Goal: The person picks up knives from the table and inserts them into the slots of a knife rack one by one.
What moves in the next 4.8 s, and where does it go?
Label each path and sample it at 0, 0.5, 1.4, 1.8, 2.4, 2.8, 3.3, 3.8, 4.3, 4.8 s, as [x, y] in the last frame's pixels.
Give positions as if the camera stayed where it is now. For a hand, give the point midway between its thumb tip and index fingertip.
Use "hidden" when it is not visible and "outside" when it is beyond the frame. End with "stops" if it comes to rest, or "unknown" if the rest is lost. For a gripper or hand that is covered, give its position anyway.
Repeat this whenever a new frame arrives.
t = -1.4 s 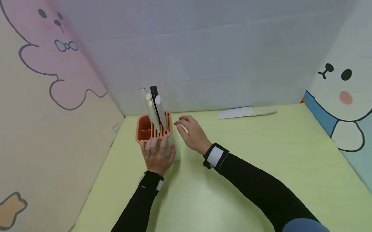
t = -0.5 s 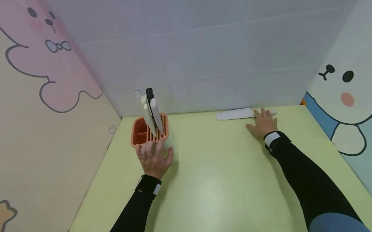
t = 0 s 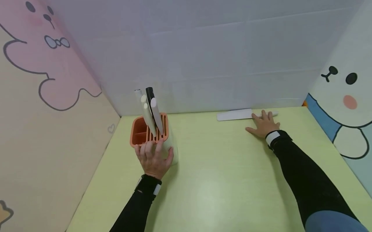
white cleaver knife: [245, 114] [245, 115] [237, 126] [231, 134] [219, 147] [219, 147] [219, 147] [220, 148] [224, 152] [224, 151]
right hand: [249, 121] [248, 121] [243, 133] [237, 142] [228, 154] [233, 148] [245, 139] [246, 145] [252, 154] [251, 151]

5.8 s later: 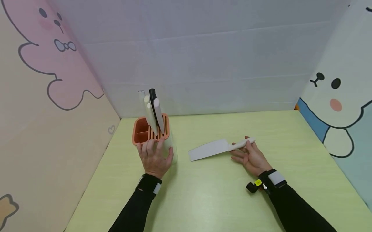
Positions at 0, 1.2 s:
white cleaver knife: [221, 146] [226, 137]
right hand: [246, 139] [240, 132]

